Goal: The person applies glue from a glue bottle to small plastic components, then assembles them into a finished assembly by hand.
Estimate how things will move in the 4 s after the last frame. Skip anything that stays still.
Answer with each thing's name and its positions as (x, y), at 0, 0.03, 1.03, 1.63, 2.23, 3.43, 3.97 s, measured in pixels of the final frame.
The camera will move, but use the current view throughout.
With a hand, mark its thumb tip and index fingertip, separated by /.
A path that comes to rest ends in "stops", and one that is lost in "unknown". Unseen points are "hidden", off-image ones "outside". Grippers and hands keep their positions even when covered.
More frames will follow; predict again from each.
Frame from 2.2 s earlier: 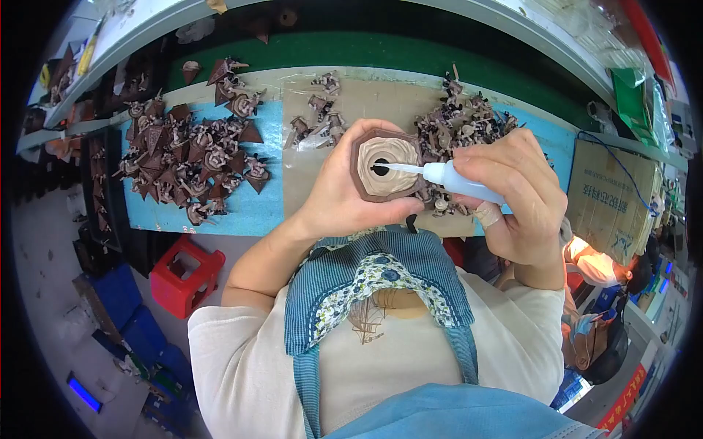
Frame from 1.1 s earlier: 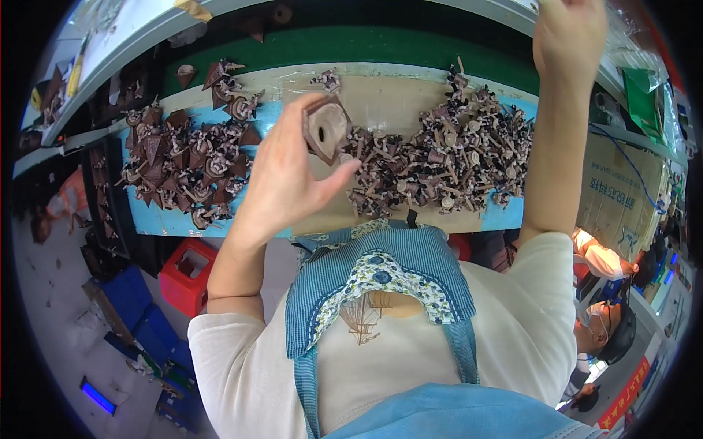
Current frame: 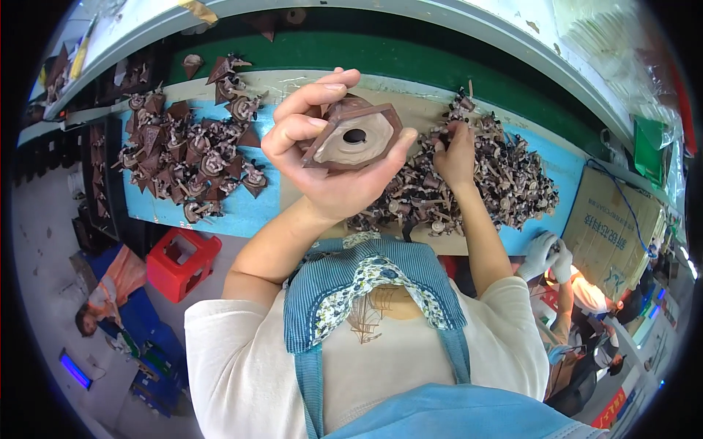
brown hexagonal cone: (354, 136) (352, 137) (356, 177) (385, 194) (396, 224) hidden (177, 76)
small plastic figurine: hidden hidden (431, 195) (477, 213) (411, 247) hidden hidden
left hand: (407, 136)/(324, 119) (407, 138)/(321, 122) (407, 208)/(387, 172) (418, 258)/(409, 169) (413, 259)/(424, 193) (232, 87)/(231, 50) (302, 51)/(303, 32)
right hand: (440, 142)/(450, 121) (439, 141)/(450, 121) (415, 208)/(432, 180) (462, 227)/(478, 194) (419, 258)/(429, 248) (516, 56)/(543, 31) outside

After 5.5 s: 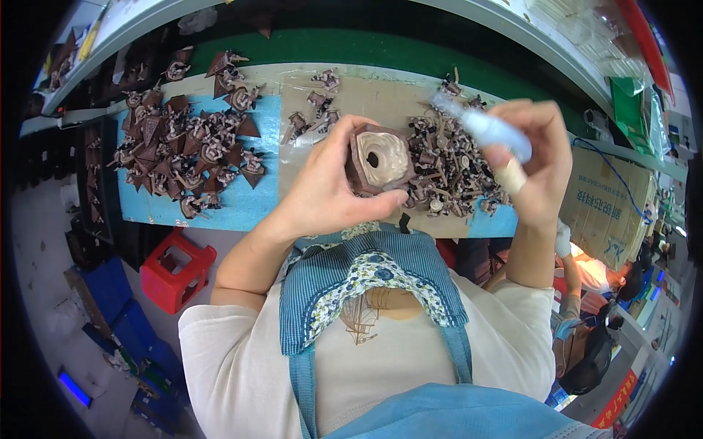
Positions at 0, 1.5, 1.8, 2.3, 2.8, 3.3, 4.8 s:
glue bottle: (492, 132) hidden hidden hidden hidden hidden outside
brown hexagonal cone: (380, 160) (352, 108) (351, 121) (363, 142) (362, 135) (392, 155) hidden
small plastic figurine: hidden (429, 100) (425, 125) (424, 161) (427, 149) (453, 157) hidden
left hand: (397, 198)/(378, 130) (403, 136)/(331, 80) (392, 168)/(353, 89) (411, 161)/(382, 119) (416, 152)/(390, 120) (415, 200)/(404, 123) (211, 134)/(192, 94)
right hand: (486, 144)/(501, 112) (436, 105)/(423, 90) (441, 135)/(420, 112) (407, 169)/(423, 144) (408, 159)/(426, 134) (428, 177)/(443, 139) (475, 60)/(484, 32)

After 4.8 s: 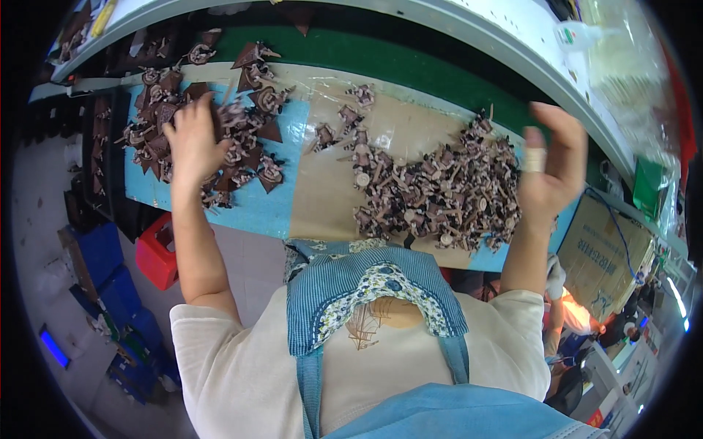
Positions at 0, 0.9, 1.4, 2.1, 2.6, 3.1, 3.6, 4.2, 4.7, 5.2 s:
glue bottle: (574, 35) (587, 72) (500, 257) (479, 294) (619, 111) hidden hidden hidden hidden hidden
brown hexagonal cone: hidden (349, 92) (399, 221) (414, 249) (371, 166) (375, 152) (396, 163) (384, 198) (392, 191) (412, 203)
small plastic figurine: hidden hidden hidden hidden hidden hidden hidden (445, 211) (448, 223) (471, 221)
left hand: (230, 136)/(215, 90) (349, 101)/(364, 69) (391, 266)/(423, 175) (416, 301)/(439, 223) (383, 210)/(375, 140) (396, 177)/(365, 125) (430, 179)/(377, 136) (425, 234)/(401, 170) (434, 221)/(423, 192) (445, 247)/(435, 195)
right hand: (527, 132)/(546, 110) (581, 74)/(592, 60) (487, 256)/(503, 233) (482, 291)/(489, 280) (582, 85)/(598, 62) (483, 123)/(494, 106) (438, 168)/(443, 148) (451, 218)/(453, 186) (432, 232)/(451, 210) (460, 236)/(472, 209)

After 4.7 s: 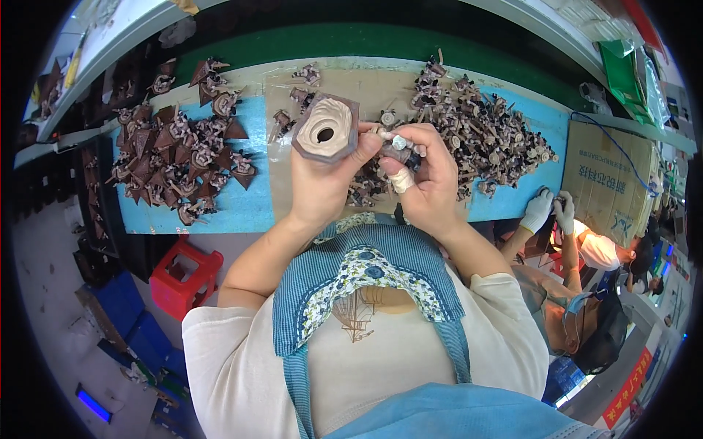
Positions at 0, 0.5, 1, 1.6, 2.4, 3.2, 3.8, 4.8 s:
glue bottle: hidden hidden hidden hidden outside outside (432, 137) (447, 89)
brown hexagonal cone: (326, 130) (344, 132) (368, 158) (377, 171) hidden hidden hidden hidden
small plastic figurine: (397, 148) (417, 136) (393, 160) (399, 176) hidden hidden hidden hidden
brown hexagonal cone: hidden hidden hidden hidden hidden (259, 52) (340, 142) (342, 138)
left hand: (378, 147)/(360, 123) (393, 167)/(368, 120) (390, 196)/(382, 121) (401, 210)/(401, 139) (166, 131)/(139, 106) (244, 42)/(255, 45) (364, 178)/(358, 114) (367, 177)/(353, 113)
right hand: (383, 163)/(395, 134) (410, 155)/(414, 124) (398, 173)/(394, 150) (403, 187)/(400, 166) (468, 18)/outside outside (431, 157)/(435, 122) (453, 110)/(467, 77)

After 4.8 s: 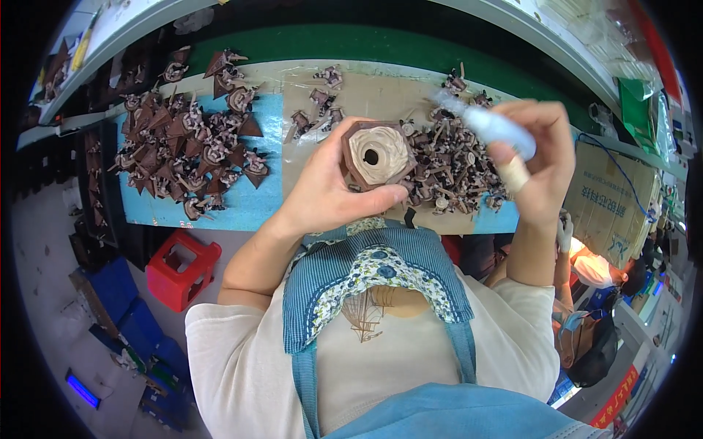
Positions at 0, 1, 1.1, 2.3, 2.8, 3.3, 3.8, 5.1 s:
glue bottle: (497, 130) (456, 142) (456, 144) (507, 99) outside hidden hidden outside
brown hexagonal cone: (377, 155) (350, 115) (350, 116) (333, 117) (368, 108) (342, 126) (354, 139) (359, 156)
small plastic figurine: hidden hidden hidden hidden hidden (411, 126) (420, 130) (429, 175)
left hand: (401, 197)/(388, 129) (372, 148)/(339, 75) (372, 150)/(341, 76) (382, 128)/(310, 82) (403, 153)/(361, 79) (376, 162)/(336, 95) (394, 159)/(363, 122) (395, 163)/(387, 138)
right hand: (490, 143)/(508, 112) (453, 153)/(458, 126) (453, 155)/(458, 128) (500, 120)/(498, 61) outside (422, 124)/(415, 104) (418, 140)/(419, 124) (414, 187)/(437, 166)

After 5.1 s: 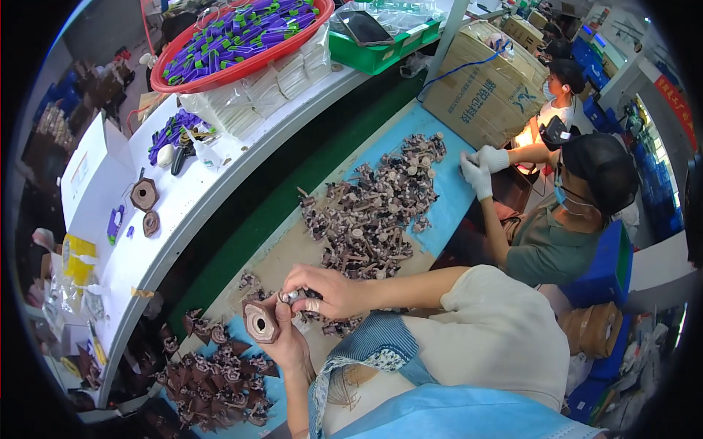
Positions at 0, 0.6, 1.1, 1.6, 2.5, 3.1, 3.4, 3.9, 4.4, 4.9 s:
brown hexagonal cone: (261, 322) (259, 330) (289, 318) (293, 313) (271, 322) (259, 315) (255, 316) (258, 327) (275, 337) (197, 372)
small plastic figurine: (299, 295) (293, 284) (300, 297) (298, 316) (261, 309) (263, 294) (267, 294) (252, 306) (259, 323) (192, 362)
left hand: (281, 308)/(267, 300) (295, 326)/(256, 308) (322, 328)/(279, 296) (323, 315)/(276, 290) (301, 329)/(265, 292) (290, 303)/(233, 304) (294, 309)/(230, 308) (291, 323)/(243, 300) (292, 357)/(271, 298) (211, 364)/(184, 371)
right hand: (296, 310)/(289, 290) (294, 305)/(284, 285) (303, 317)/(283, 302) (309, 319)/(291, 315) (276, 314)/(237, 310) (283, 332)/(260, 331) (289, 351)/(276, 348) (264, 315)/(243, 291) (253, 311)/(237, 319) (275, 256)/(273, 251)

